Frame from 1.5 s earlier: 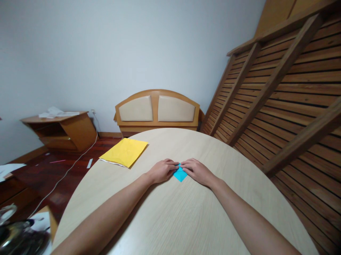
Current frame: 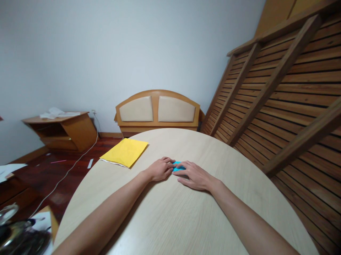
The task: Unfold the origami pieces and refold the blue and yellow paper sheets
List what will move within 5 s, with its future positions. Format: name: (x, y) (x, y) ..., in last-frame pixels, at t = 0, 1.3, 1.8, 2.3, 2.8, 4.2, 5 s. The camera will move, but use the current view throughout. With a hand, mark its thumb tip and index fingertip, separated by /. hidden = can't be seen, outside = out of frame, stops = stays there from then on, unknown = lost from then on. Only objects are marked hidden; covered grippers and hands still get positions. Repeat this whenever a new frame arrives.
blue origami paper: (178, 169) (182, 169) (184, 171) (183, 172) (181, 164) (179, 161) (180, 168)
left hand: (174, 170)/(178, 169) (178, 175)/(178, 169) (178, 178)/(180, 170) (178, 169)/(178, 162) (176, 160)/(176, 162) (174, 161)/(173, 161) (171, 172)/(176, 172)
right hand: (179, 180)/(173, 176) (187, 165)/(185, 161) (186, 162)/(186, 163) (184, 162)/(184, 162) (182, 162)/(184, 153) (185, 163)/(182, 162) (188, 170)/(180, 170)

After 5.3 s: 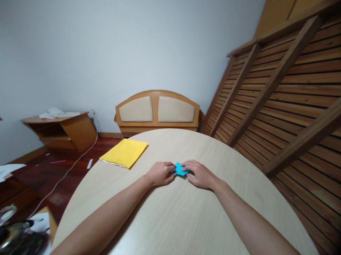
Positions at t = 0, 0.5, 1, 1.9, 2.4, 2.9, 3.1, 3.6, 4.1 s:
left hand: (175, 175)/(177, 175) (176, 175)/(178, 175) (174, 174)/(176, 175) (174, 167)/(175, 167) (174, 169)/(178, 168) (174, 169)/(180, 168) (175, 171)/(180, 169) (177, 173)/(181, 170) (177, 174)/(181, 171)
right hand: (188, 175)/(179, 170) (186, 177)/(178, 163) (186, 175)/(180, 173) (185, 165)/(181, 161) (184, 168)/(179, 167) (184, 169)/(177, 167) (184, 169)/(177, 166) (185, 169)/(183, 168) (184, 172)/(178, 165)

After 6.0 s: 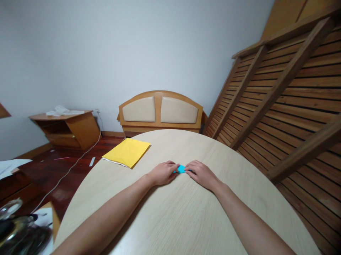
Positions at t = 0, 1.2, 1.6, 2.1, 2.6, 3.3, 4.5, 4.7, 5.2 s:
blue origami paper: (181, 169) (181, 170) (182, 170) (182, 166) (183, 166) (182, 167) (181, 166) (181, 164) (181, 162)
left hand: (178, 174)/(182, 170) (179, 170)/(180, 171) (180, 171)/(181, 168) (180, 171)/(184, 168) (180, 172)/(186, 169) (179, 165)/(179, 165) stops
right hand: (186, 171)/(183, 171) (184, 171)/(181, 170) (185, 168)/(181, 165) (185, 165)/(182, 164) (185, 165)/(185, 163) (183, 170)/(184, 162) (181, 172)/(181, 166) (182, 170)/(182, 165) (183, 167)/(184, 162)

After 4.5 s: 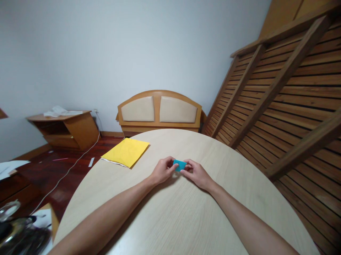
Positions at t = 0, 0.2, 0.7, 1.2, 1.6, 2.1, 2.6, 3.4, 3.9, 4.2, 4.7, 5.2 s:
right hand: (180, 171)/(180, 166) (181, 169)/(181, 165) (182, 167)/(183, 161) (182, 167)/(182, 166) (183, 166)/(183, 167) (184, 165)/(184, 166) (184, 166)/(183, 168) (183, 168)/(181, 163) (182, 168)/(182, 165) (181, 170)/(182, 165) (182, 170)/(182, 163) (185, 163)/(185, 164)

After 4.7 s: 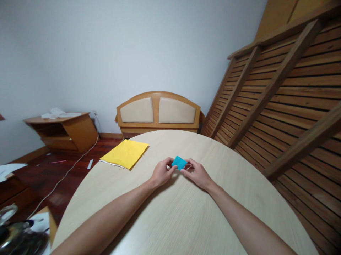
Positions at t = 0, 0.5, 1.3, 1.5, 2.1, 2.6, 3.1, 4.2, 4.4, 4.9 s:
blue origami paper: (179, 164) (179, 165) (180, 165) (181, 166) (181, 165) (181, 168) (181, 169) stops
right hand: (181, 170)/(181, 164) (184, 164)/(184, 164) (183, 167)/(182, 165) (182, 168)/(182, 166) (181, 171)/(181, 165) (184, 165)/(183, 166) (183, 167)/(182, 168) stops

